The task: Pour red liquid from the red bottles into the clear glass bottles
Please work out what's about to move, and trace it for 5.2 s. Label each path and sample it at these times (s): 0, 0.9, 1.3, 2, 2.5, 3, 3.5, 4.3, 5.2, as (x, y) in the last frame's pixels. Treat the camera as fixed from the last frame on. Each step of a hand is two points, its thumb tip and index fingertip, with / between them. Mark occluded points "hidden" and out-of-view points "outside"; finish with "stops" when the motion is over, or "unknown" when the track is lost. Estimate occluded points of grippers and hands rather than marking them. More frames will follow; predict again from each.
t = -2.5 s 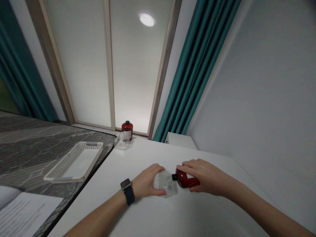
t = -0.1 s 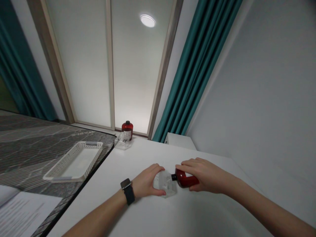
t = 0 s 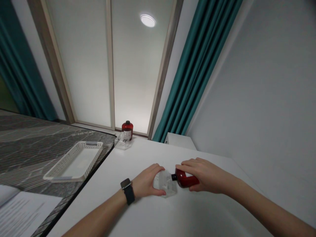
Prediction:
red bottle: (186, 177) (183, 176) (182, 171) (180, 176) (175, 159) (167, 153) stops
left hand: (164, 196)/(166, 172) (160, 194)/(162, 171) (160, 194)/(162, 173) (159, 193)/(162, 173) (160, 194)/(162, 173) (159, 193)/(162, 173) (160, 193)/(163, 173) (160, 194)/(164, 173) (166, 172)/(160, 176)
right hand: (192, 191)/(175, 169) (185, 190)/(176, 166) (181, 180)/(181, 160) (181, 177)/(185, 163) (175, 160)/(179, 149) (168, 157)/(173, 146) (169, 171)/(171, 163) (169, 178)/(169, 170) (170, 187)/(171, 169)

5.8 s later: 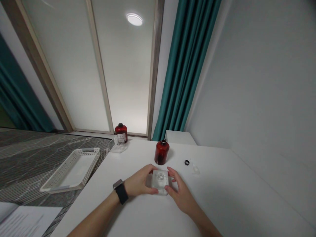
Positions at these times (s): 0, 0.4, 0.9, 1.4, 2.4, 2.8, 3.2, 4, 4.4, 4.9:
clear pump dispenser head: (196, 169) (196, 169) (196, 169) (196, 169) (187, 165) (183, 167) (170, 167) (163, 174) stops
left hand: (157, 193)/(159, 173) (156, 192)/(158, 175) (156, 191)/(158, 174) (156, 190)/(159, 174) (156, 192)/(158, 175) (157, 192)/(158, 174) (157, 193)/(159, 173) (158, 193)/(159, 173) (159, 193)/(161, 164) (158, 186)/(165, 170)
right hand: (167, 186)/(167, 168) (179, 173)/(172, 168) (189, 162)/(184, 156) (193, 166)/(195, 159) (186, 164)/(186, 163) (183, 167)/(179, 166) (168, 172)/(162, 161) (163, 180)/(162, 165) (167, 180)/(166, 163) (163, 179)/(166, 160)

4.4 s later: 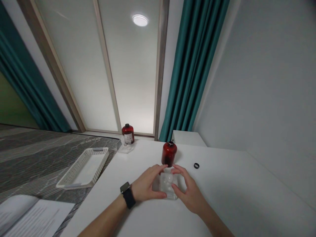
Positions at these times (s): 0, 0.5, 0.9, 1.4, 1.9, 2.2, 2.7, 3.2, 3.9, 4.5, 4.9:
left hand: (167, 198)/(168, 167) (166, 191)/(173, 175) (166, 190)/(173, 175) (163, 183)/(174, 175) (164, 177)/(169, 168) (163, 175)/(164, 174) (166, 180)/(166, 179) (165, 183)/(167, 168) (166, 193)/(167, 173) (168, 192)/(167, 173) (162, 185)/(162, 178)
right hand: (175, 184)/(173, 166) (170, 184)/(174, 163) (169, 182)/(175, 161) (169, 183)/(174, 161) (171, 181)/(176, 160) (170, 182)/(175, 160) (171, 184)/(173, 163) (170, 182)/(174, 162) (171, 181)/(176, 159) stops

